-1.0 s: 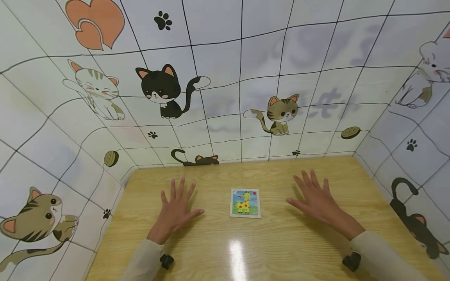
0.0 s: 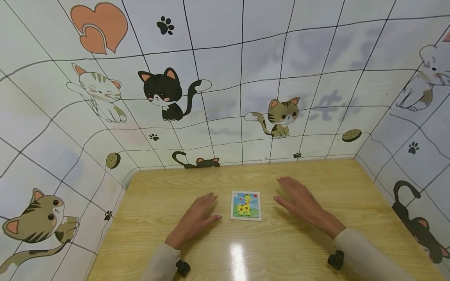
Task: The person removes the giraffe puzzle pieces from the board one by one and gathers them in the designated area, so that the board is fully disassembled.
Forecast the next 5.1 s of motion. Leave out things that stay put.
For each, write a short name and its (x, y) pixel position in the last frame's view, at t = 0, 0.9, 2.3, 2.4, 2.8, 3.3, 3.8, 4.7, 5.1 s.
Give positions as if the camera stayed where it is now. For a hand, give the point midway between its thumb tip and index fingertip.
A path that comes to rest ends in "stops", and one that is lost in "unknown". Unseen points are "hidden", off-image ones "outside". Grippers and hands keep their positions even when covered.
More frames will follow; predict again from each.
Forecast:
left hand: (221, 206) (232, 206) (240, 206) stops
right hand: (280, 189) (260, 194) (246, 200) stops

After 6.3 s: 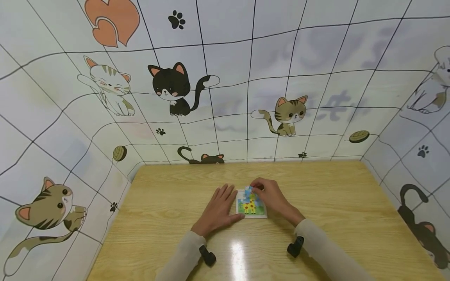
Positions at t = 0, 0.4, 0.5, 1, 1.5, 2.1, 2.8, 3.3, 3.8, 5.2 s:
light blue sky corner puzzle piece: (248, 191) (257, 188) (259, 188) (268, 190) (271, 193) (272, 193) (270, 193) (271, 194) (271, 194) hidden
right hand: (254, 188) (263, 186) (265, 185) (274, 188) (278, 190) (277, 191) (277, 192) (276, 191) (274, 190) (255, 198)

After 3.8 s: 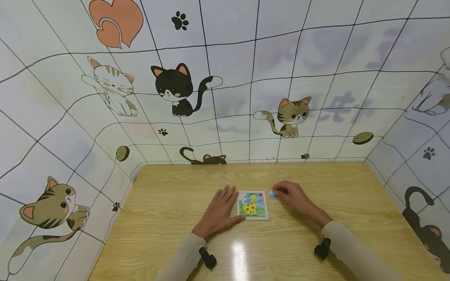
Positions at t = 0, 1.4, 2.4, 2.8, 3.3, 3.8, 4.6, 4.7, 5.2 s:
right hand: (276, 192) (257, 199) (256, 199) (256, 199) (255, 198) stops

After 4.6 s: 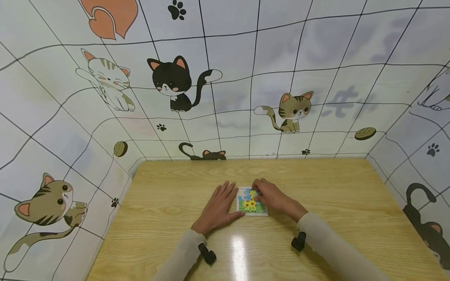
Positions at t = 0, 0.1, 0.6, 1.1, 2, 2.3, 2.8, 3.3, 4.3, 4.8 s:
giraffe head puzzle piece: (252, 193) (252, 193) (252, 192) (252, 192) (269, 186) (277, 186) (282, 190) stops
right hand: (256, 194) (255, 193) (255, 191) (256, 193) (276, 186) (283, 186) (289, 188) stops

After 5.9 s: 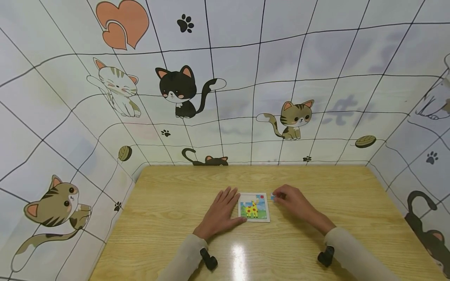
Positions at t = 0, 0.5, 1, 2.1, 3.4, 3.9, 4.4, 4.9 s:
blue puzzle piece with red dot: (261, 197) (261, 197) (261, 197) (261, 198) (261, 197) (265, 196) (275, 191) (287, 190)
right hand: (277, 198) (270, 201) (267, 201) (266, 202) (265, 197) (268, 195) (280, 191) (292, 189)

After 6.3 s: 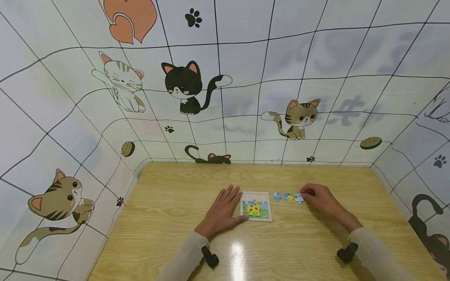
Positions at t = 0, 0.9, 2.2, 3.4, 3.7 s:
right hand: (303, 194) (303, 194) (262, 204) (252, 207) (252, 207)

